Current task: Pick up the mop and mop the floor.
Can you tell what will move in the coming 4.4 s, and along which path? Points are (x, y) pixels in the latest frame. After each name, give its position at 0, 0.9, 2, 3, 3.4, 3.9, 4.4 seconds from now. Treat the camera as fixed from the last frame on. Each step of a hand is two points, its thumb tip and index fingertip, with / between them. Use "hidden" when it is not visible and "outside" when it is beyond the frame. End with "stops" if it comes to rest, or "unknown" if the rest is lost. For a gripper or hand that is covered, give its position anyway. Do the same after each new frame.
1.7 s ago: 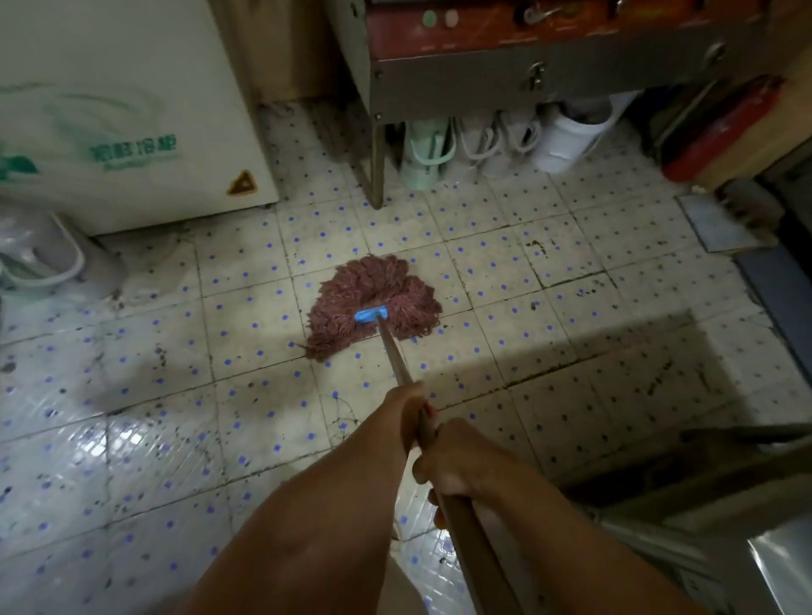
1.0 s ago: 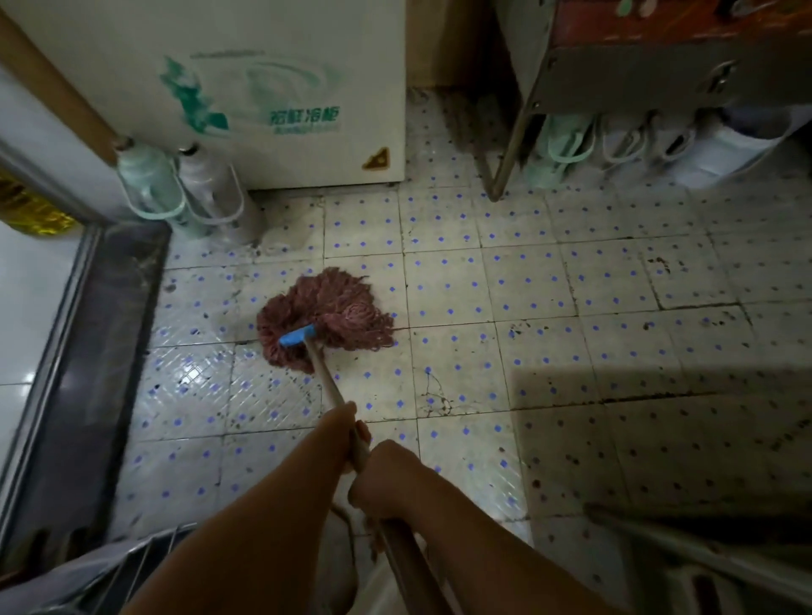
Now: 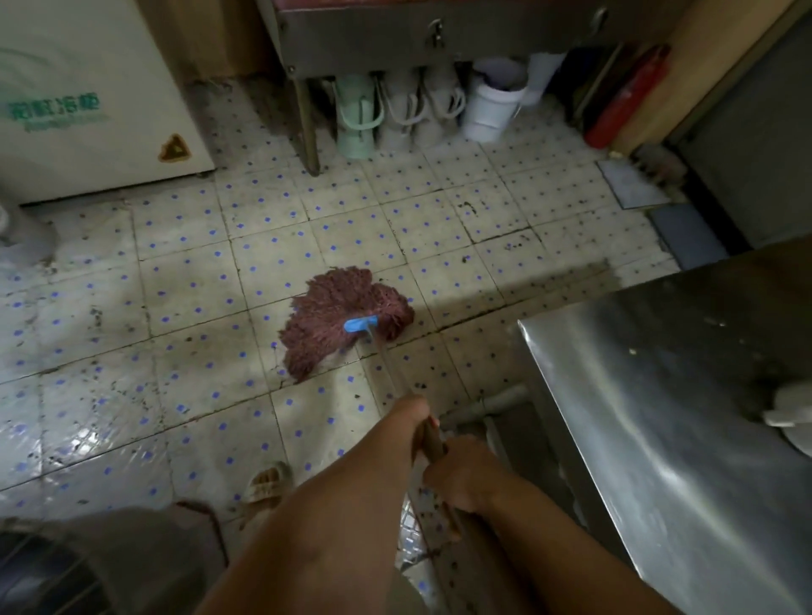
string mop with blue-tipped wooden handle: (398, 383) (152, 398) (365, 245) (428, 153) (415, 137) (414, 104) (441, 55)
left hand: (419, 406)/(433, 416) (202, 405)/(202, 416) (381, 274)/(383, 279) (439, 183)/(435, 195) (423, 175)/(423, 178) (429, 144)/(425, 134) (451, 80)/(446, 75)
right hand: (427, 469)/(422, 472) (172, 470)/(198, 448) (369, 287)/(372, 284) (432, 162)/(437, 170) (413, 146)/(417, 155) (424, 110)/(431, 124) (462, 9)/(455, 24)

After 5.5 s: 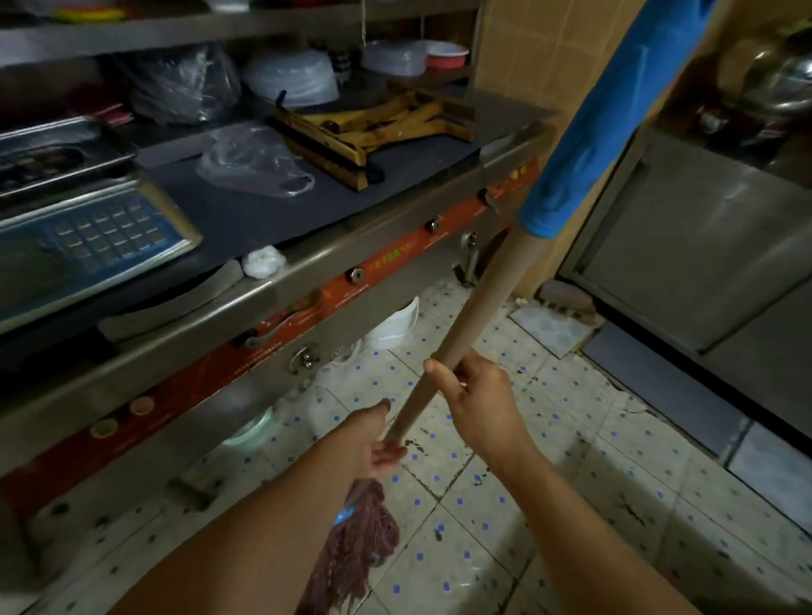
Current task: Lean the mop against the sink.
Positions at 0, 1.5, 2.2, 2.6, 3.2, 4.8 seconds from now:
string mop with blue-tipped wooden handle: (406, 418) (444, 314) outside outside outside hidden
left hand: (394, 402)/(393, 425) (475, 302)/(470, 295) outside outside outside unknown
right hand: (425, 357)/(430, 370) (484, 192)/(483, 211) outside outside outside unknown

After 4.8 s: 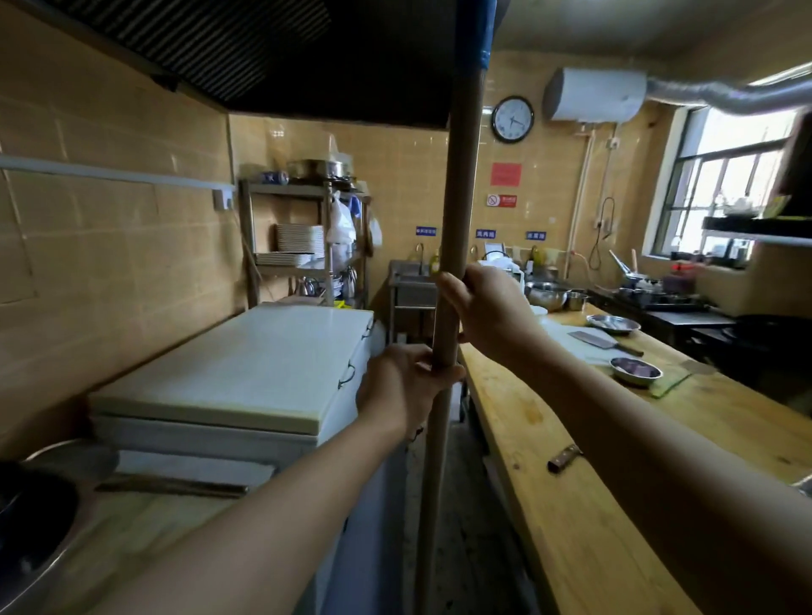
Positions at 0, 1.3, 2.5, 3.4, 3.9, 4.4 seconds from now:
string mop with blue-tipped wooden handle: (441, 399) (425, 266) (424, 248) (433, 244) (441, 243) (457, 245)
left hand: (464, 365)/(457, 373) (433, 262)/(430, 261) (429, 243)/(427, 244) (438, 239)/(435, 240) (447, 240)/(445, 240) (464, 243)/(461, 242)
right hand: (433, 267)/(443, 297) (423, 224)/(424, 232) (423, 222)/(423, 228) (435, 222)/(435, 226) (443, 223)/(443, 228) (460, 226)/(460, 230)

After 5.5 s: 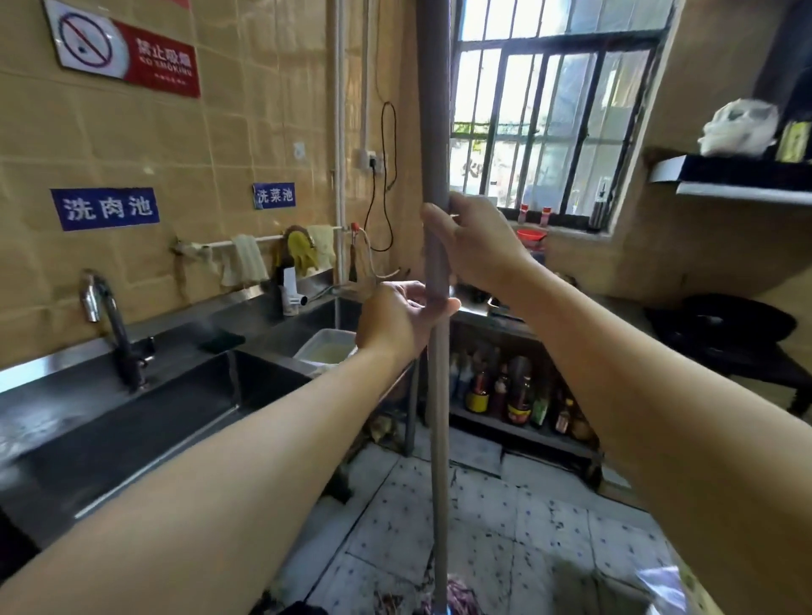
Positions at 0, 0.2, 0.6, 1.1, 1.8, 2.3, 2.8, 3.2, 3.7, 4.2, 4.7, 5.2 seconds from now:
string mop with blue-tipped wooden handle: (439, 340) (423, 317) (412, 308) (411, 349) (386, 386) (363, 358) (361, 350) (374, 389) (364, 406) (344, 416) (336, 412) (330, 410)
left hand: (463, 299)/(451, 306) (444, 280)/(431, 286) (427, 275)/(418, 280) (405, 334)/(409, 329) (381, 381)/(386, 371) (362, 345)/(366, 338) (364, 331)/(365, 327) (373, 382)/(374, 373) (362, 398)/(368, 399) (344, 410)/(347, 410) (336, 410)/(336, 403) (330, 409)/(330, 405)
right hand: (419, 200)/(420, 221) (409, 190)/(410, 207) (402, 207)/(407, 221) (395, 279)/(400, 286) (362, 330)/(369, 335) (339, 292)/(344, 295) (343, 275)/(348, 278) (355, 329)/(362, 330) (341, 357)/(349, 359) (319, 373)/(326, 375) (310, 376)/(320, 378) (310, 377)/(313, 378)

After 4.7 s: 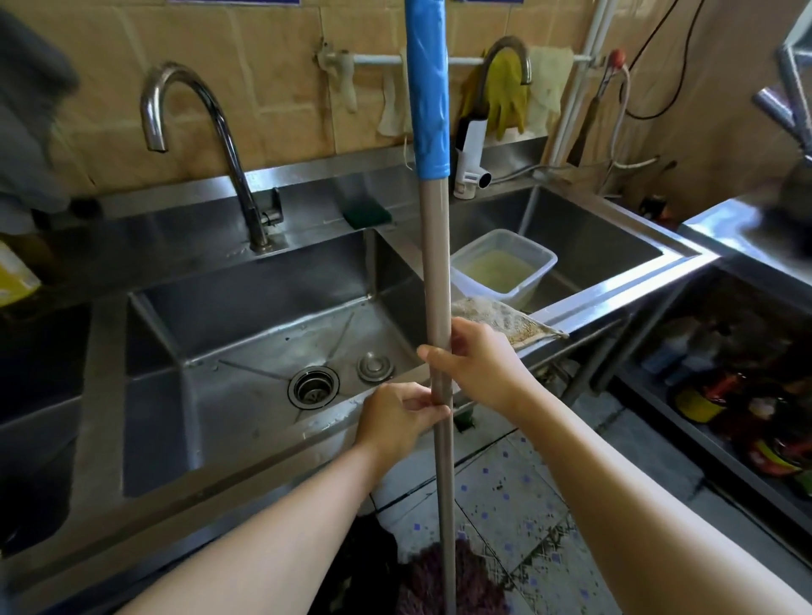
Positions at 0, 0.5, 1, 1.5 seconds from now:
string mop with blue-tipped wooden handle: (443, 426) (435, 412) (423, 409) (421, 416)
left hand: (449, 411)/(451, 403) (440, 402)/(441, 397) (424, 398)/(427, 391) (423, 398)/(420, 390)
right hand: (416, 346)/(437, 350) (418, 343)/(425, 343) (407, 338)/(413, 343) (403, 344)/(409, 340)

